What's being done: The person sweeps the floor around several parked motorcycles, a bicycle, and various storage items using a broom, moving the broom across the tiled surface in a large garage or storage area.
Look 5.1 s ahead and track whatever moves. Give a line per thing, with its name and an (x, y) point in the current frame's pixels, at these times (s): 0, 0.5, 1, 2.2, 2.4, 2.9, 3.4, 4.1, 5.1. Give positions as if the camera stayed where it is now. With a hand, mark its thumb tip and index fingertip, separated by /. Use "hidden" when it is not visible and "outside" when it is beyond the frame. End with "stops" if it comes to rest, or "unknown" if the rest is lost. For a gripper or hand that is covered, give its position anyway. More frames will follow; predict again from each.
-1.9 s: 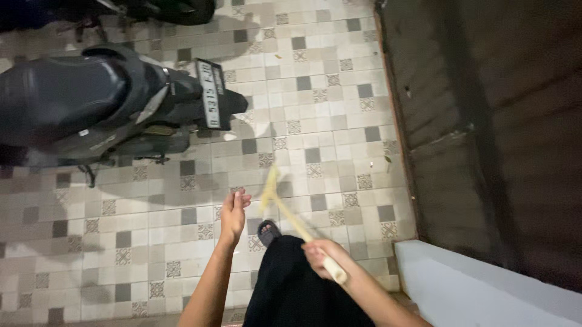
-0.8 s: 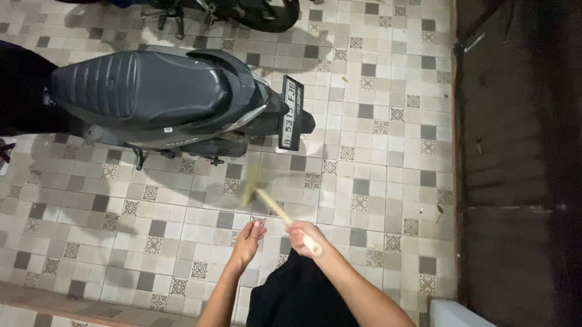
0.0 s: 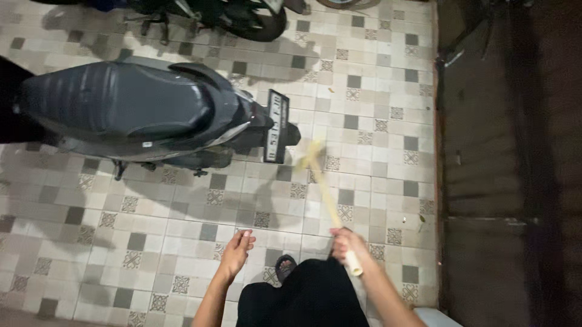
yellow broom with cream handle: (329, 202) (396, 198) (405, 198) (489, 253) (467, 236) (488, 202) (377, 136) (390, 99) (400, 19)
left hand: (248, 234)/(251, 232) (299, 202)/(297, 202) (355, 181)/(351, 183) (416, 180)/(410, 178) (411, 181)/(406, 179) (380, 171)/(376, 167) (354, 137)/(351, 135) (323, 107)/(320, 108) (336, 43)/(331, 44)
right hand: (338, 232)/(331, 234) (409, 214)/(410, 217) (426, 224)/(417, 227) (478, 282)/(477, 285) (468, 264)/(465, 268) (481, 220)/(484, 226) (402, 157)/(395, 163) (406, 120)/(408, 121) (402, 29)/(409, 28)

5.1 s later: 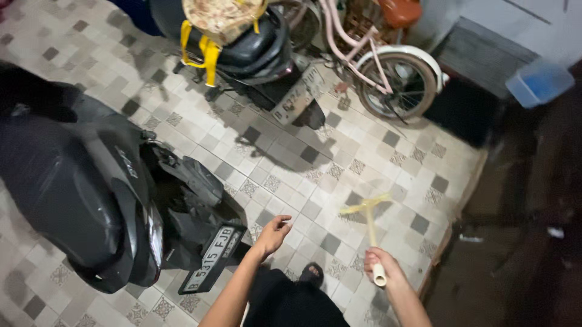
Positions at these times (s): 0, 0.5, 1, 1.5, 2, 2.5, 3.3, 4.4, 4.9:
yellow broom with cream handle: (373, 234) (256, 156) (177, 96) (116, 40) (56, 15) outside outside outside outside
left hand: (290, 227)/(290, 218) (236, 161)/(235, 157) (181, 120)/(177, 113) (131, 49)/(125, 42) (48, 9)/(43, 5) outside outside outside outside
right hand: (369, 246)/(375, 254) (269, 169)/(271, 172) (190, 103)/(193, 105) (99, 11)/(104, 25) outside outside outside outside outside

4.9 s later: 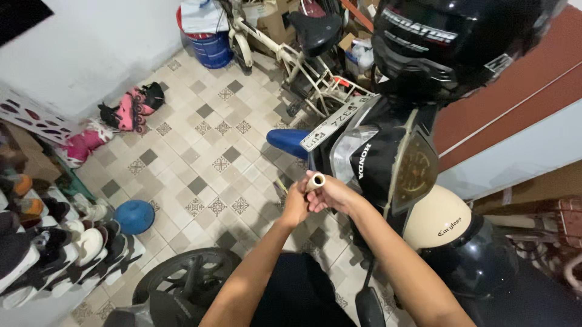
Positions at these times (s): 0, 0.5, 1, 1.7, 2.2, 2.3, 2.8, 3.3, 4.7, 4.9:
yellow broom with cream handle: (303, 191) (228, 161) (137, 154) (109, 134) (58, 122) (59, 121) (113, 86) (122, 56) outside outside
left hand: (310, 196)/(311, 182) (239, 165)/(241, 149) (117, 184)/(111, 177) (37, 160)/(31, 156) (27, 114)/(27, 111) (25, 106)/(25, 102) (21, 88)/(23, 83) (45, 73)/(47, 68) (56, 16)/(63, 20) (52, 14)/(59, 15)
right hand: (312, 172)/(307, 193) (228, 136)/(226, 154) (159, 154)/(154, 152) (127, 131)/(131, 135) (73, 123)/(77, 127) (69, 118)/(70, 121) (121, 92)/(123, 95) (128, 62)/(130, 64) outside outside

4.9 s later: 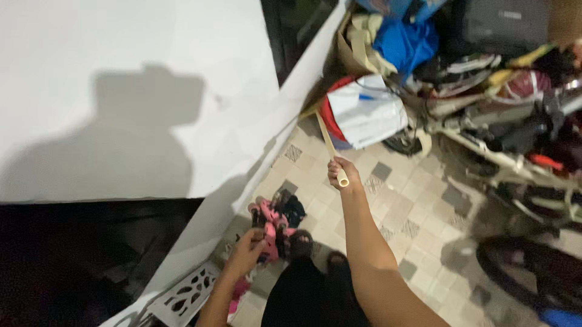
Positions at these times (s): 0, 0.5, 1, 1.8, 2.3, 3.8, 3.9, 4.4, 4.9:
yellow broom with cream handle: (327, 144) (353, 218) (374, 228) (448, 249) (485, 208) (483, 293) (456, 263) (459, 321) (389, 262)
left hand: (263, 245)/(264, 234) (289, 217)/(290, 206) (317, 213)/(320, 204) (364, 226)/(368, 218) (406, 234)/(409, 225) (428, 247)/(430, 238) (406, 244)/(409, 235) (373, 234)/(376, 225) (390, 250)/(398, 243)
right hand: (334, 154)/(333, 160) (367, 247)/(361, 248) (392, 260)/(388, 263) (450, 274)/(448, 281) (484, 237)/(482, 238) outside (447, 298)/(447, 307) outside (377, 290)/(371, 290)

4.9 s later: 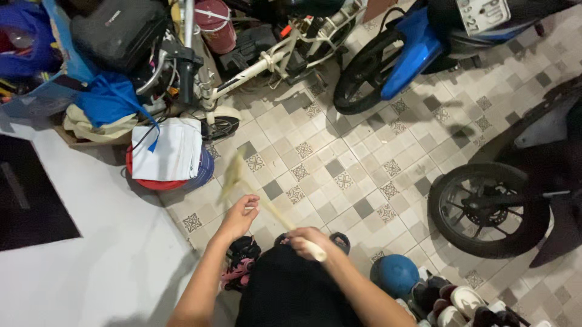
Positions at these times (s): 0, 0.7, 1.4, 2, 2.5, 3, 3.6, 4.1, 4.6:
yellow broom with cream handle: (273, 212) (370, 201) (412, 206) (324, 142) (391, 136) (390, 136) (432, 152) (454, 157) (452, 182)
left hand: (257, 211)/(257, 200) (292, 215)/(290, 205) (331, 223)/(327, 211) (320, 156)/(318, 148) (308, 124)/(308, 120) (355, 108)/(355, 100) (399, 113)/(401, 107) (436, 120)/(439, 117) (434, 100)/(435, 100)
right hand: (290, 233)/(288, 238) (382, 238)/(377, 240) (422, 232)/(422, 237) (340, 163)/(336, 163) (402, 154)/(396, 155) (407, 157)/(407, 160) (444, 186)/(437, 187) (437, 191)/(435, 196) (436, 181)/(432, 184)

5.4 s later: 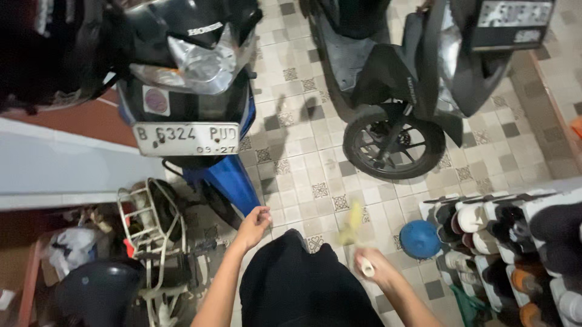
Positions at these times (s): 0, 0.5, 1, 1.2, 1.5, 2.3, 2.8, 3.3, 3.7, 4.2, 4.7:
yellow broom with cream handle: (358, 242) (306, 173) (289, 132) (313, 94) (314, 130) (329, 105) (333, 84) (309, 105) (296, 46) (317, 47) (312, 19)
left hand: (270, 219)/(268, 210) (252, 217)/(248, 208) (264, 181)/(259, 174) (272, 162)/(265, 157) (280, 154)/(272, 149) (287, 141)/(281, 136) (289, 125)/(282, 120) (282, 63)/(278, 56) outside outside outside
right hand: (352, 252)/(359, 257) (322, 207)/(324, 211) (309, 136)/(310, 139) (334, 106)/(334, 111) (345, 134)/(343, 140) (364, 112)/(366, 115) (354, 100)/(357, 99) (314, 105)/(319, 106) (311, 59)/(312, 62) (333, 49)/(336, 55) (322, 24)/(326, 29)

